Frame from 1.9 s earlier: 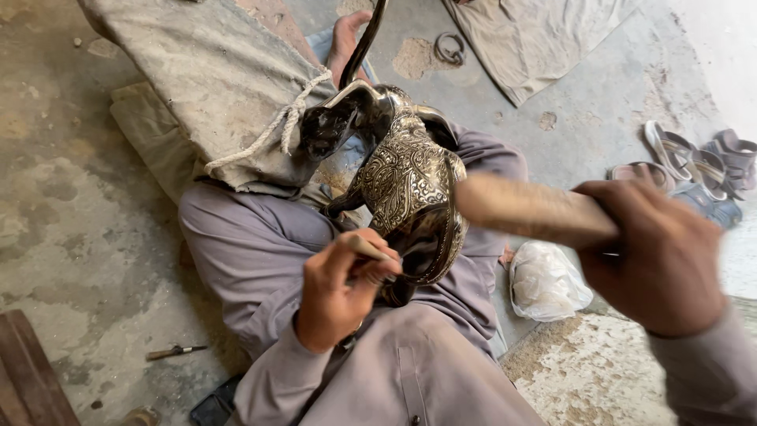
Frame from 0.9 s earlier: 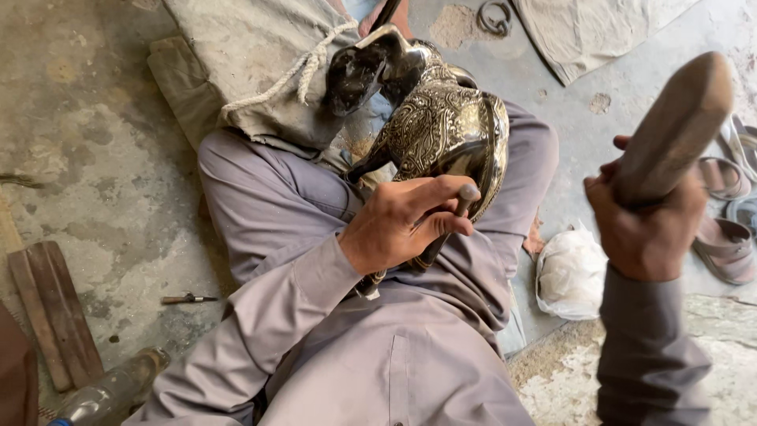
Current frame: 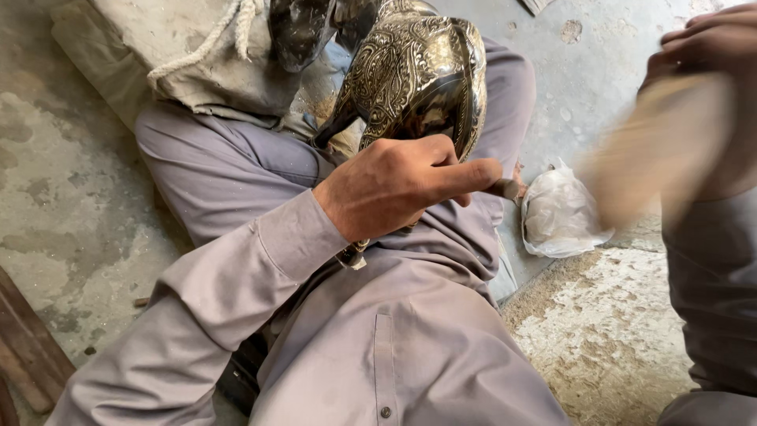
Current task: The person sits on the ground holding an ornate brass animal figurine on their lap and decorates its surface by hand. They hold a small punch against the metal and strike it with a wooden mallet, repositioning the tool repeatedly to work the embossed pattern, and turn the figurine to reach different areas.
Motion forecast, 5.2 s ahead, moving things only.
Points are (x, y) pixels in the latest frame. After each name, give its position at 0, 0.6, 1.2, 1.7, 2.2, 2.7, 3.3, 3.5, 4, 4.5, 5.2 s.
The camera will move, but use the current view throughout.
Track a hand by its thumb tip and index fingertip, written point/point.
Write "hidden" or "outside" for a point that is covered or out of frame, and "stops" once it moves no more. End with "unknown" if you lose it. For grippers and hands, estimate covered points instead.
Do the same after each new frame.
ornate brass elephant figurine: (408, 78) (405, 91) (397, 97) (394, 94) (381, 91) (382, 91) (386, 90) (387, 71) (382, 39) (383, 20) (390, 39)
small metal punch: (504, 188) (497, 196) (502, 199) (492, 200) (485, 193) (487, 193) (486, 190) (477, 157) (467, 105) (477, 122) (512, 173)
wooden mallet stick: (662, 148) (621, 154) (667, 100) (708, 53) (734, 45) (716, 51) (697, 57) (658, 124) (674, 89) (740, 33) (657, 132)
left hand: (471, 191)/(506, 173) (456, 178)/(496, 179) (472, 192)/(490, 183) (467, 192)/(481, 185) (464, 190)/(490, 179) (455, 183)/(482, 176) (448, 188)/(475, 170) (453, 155)/(464, 148) (454, 151)/(475, 94) (454, 145)/(479, 104) (466, 172)/(506, 161)
right hand: (630, 70)/(657, 41) (661, 90)/(674, 61) (690, 75)/(705, 51) (704, 77)/(719, 58) (712, 79)/(725, 66) (712, 84)/(724, 76) (698, 87)/(707, 76) (668, 109)/(674, 96) (623, 99)/(648, 74) (674, 79)/(699, 41) (625, 77)/(641, 57)

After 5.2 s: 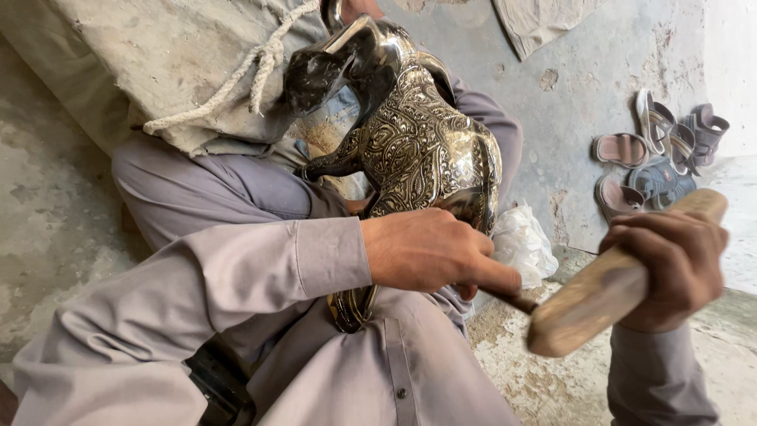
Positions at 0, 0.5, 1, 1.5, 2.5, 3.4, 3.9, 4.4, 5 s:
ornate brass elephant figurine: (419, 149) (417, 151) (413, 145) (414, 148) (414, 142) (417, 140) (421, 143) (437, 128) (433, 128)
small metal punch: (513, 299) (508, 313) (509, 274) (497, 300) (495, 297) (473, 239) (470, 267) (467, 202) (473, 128)
wooden mallet stick: (622, 277) (678, 296) (716, 306) (622, 280) (681, 282) (662, 270) (606, 268) (576, 230) (615, 56)
left hand: (473, 285)/(510, 289) (473, 292)/(514, 306) (468, 269)/(512, 270) (466, 278)/(500, 295) (454, 274)/(493, 288) (456, 262)/(471, 240) (442, 271)/(470, 262) (464, 225)/(475, 197) (505, 152)/(469, 113)
right hand: (605, 221)/(621, 216) (604, 237)/(633, 234) (655, 237)/(679, 233) (622, 245)/(646, 241) (603, 227)/(626, 228) (613, 223)/(639, 217) (577, 214)/(600, 212) (596, 223)/(619, 200) (711, 75)/(710, 19)

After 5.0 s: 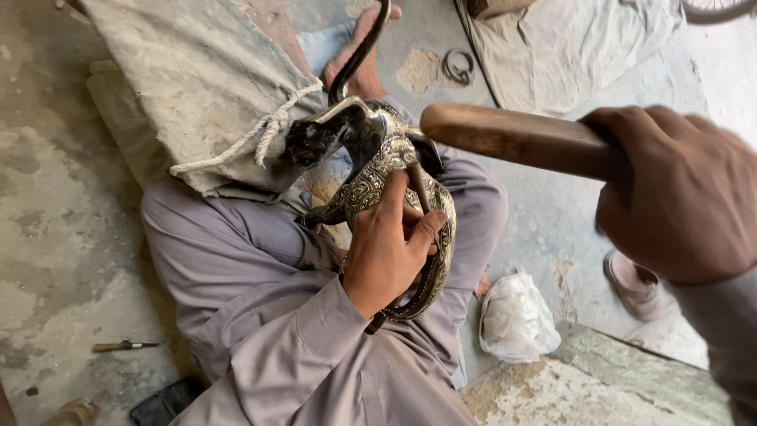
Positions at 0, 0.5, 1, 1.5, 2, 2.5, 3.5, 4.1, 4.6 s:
ornate brass elephant figurine: (386, 189) (383, 180) (378, 177) (375, 182) (376, 185) (377, 186) (374, 190) (368, 189) (375, 197)
small metal punch: (420, 192) (420, 190) (417, 194) (416, 199) (417, 207) (416, 211) (416, 215) (422, 227) (419, 229)
wooden mallet stick: (535, 142) (505, 121) (479, 92) (498, 137) (496, 129) (486, 134) (483, 147) (503, 174) (492, 161)
left hand: (445, 213)/(418, 179) (445, 212)/(420, 175) (440, 213)/(417, 191) (439, 218)/(421, 199) (438, 225)/(418, 210) (437, 231)/(415, 215) (441, 236)/(418, 225) (439, 245)/(420, 237) (439, 250)/(418, 240)
right hand: (612, 161)/(602, 118) (607, 105)/(575, 104) (596, 99)/(566, 97) (604, 127)/(566, 102) (590, 122)/(551, 89) (598, 169)/(557, 114) (596, 163)/(561, 107) (607, 196)/(565, 135) (610, 202)/(573, 137)

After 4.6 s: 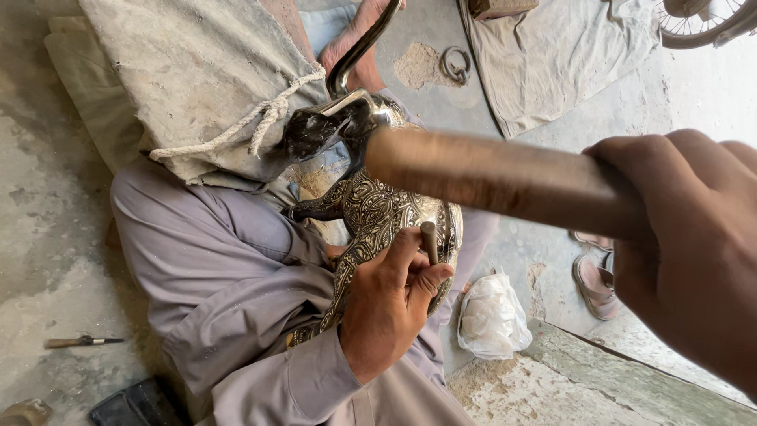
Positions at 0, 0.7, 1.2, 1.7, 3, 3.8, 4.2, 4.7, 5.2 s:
small metal punch: (431, 244) (426, 249) (430, 261) (428, 262) (426, 274) (423, 288) (420, 283) (422, 298) (425, 296)
wooden mallet stick: (515, 180) (517, 202) (530, 220) (530, 203) (537, 227) (540, 259) (528, 245) (533, 277) (528, 267)
left hand: (452, 268)/(429, 255) (448, 271)/(424, 263) (446, 280)/(428, 261) (445, 284)/(424, 271) (440, 292)/(428, 264) (436, 302)/(428, 275) (432, 304)/(425, 275) (428, 311)/(424, 291) (430, 315)/(428, 290)
right hand: (636, 235)/(607, 165) (632, 243)/(601, 176) (634, 243)/(599, 178) (639, 247)/(611, 176) (645, 275)/(611, 200) (649, 278)/(609, 212) (623, 286)/(600, 226) (635, 318)/(615, 244) (631, 328)/(608, 265)

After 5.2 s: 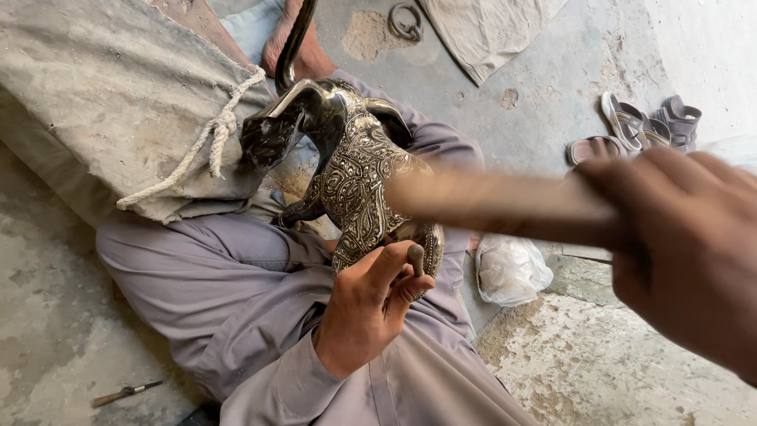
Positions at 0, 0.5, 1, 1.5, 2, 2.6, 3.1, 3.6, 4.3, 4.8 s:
ornate brass elephant figurine: (367, 182) (368, 184) (371, 186) (373, 187) (374, 193) (378, 202) (383, 206) (378, 210) (376, 205) (376, 202)
small metal punch: (416, 260) (417, 263) (416, 266) (418, 278) (418, 294) (419, 313) (425, 316) (431, 319) stops
wooden mallet stick: (511, 204) (525, 222) (544, 216) (545, 227) (562, 264) (564, 287) (568, 287) (573, 282) (559, 278) (549, 297)
left hand: (427, 276)/(417, 254) (429, 280)/(418, 247) (426, 283)/(419, 255) (422, 293)/(422, 267) (424, 302)/(429, 276) (408, 317)/(427, 303) (400, 323)/(437, 301) (422, 329)/(435, 310) (418, 333)/(441, 305) (408, 329)/(429, 311)
right hand: (623, 234)/(586, 179) (626, 239)/(591, 174) (611, 247)/(598, 185) (599, 251)/(588, 205) (586, 254)/(591, 222) (556, 267)/(589, 241) (552, 266)/(586, 248) (543, 268)/(581, 242) (552, 265)/(584, 246) (542, 262)/(569, 244)

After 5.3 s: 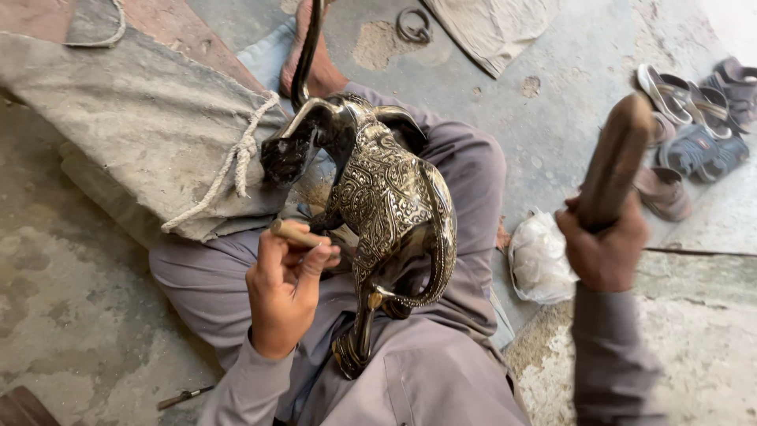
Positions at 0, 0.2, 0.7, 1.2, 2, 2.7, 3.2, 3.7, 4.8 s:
ornate brass elephant figurine: (383, 199) (387, 192) (390, 164) (401, 151) (395, 169) (408, 165) (403, 168) (396, 170) (387, 186)
small metal punch: (300, 235) (281, 249) (343, 208) (359, 151) (380, 111) (407, 105) (394, 105) (389, 104) (372, 111)
wooden mallet stick: (613, 163) (537, 225) (502, 221) (502, 217) (511, 64) (477, 58) outside (464, 40) outside
left hand: (322, 245)/(309, 233) (305, 259)/(291, 241) (378, 214)/(359, 212) (390, 156)/(371, 154) (411, 122)/(388, 111) (431, 120)/(409, 115) (421, 115)/(404, 111) (412, 110)/(399, 98) (398, 115)/(378, 116)
right hand: (561, 213)/(585, 196) (509, 233)/(519, 225) (482, 223)/(484, 226) (480, 221)/(483, 225) (505, 126)/(515, 106) (498, 46)/(481, 46) (477, 20)/outside (498, 32)/(465, 31) outside

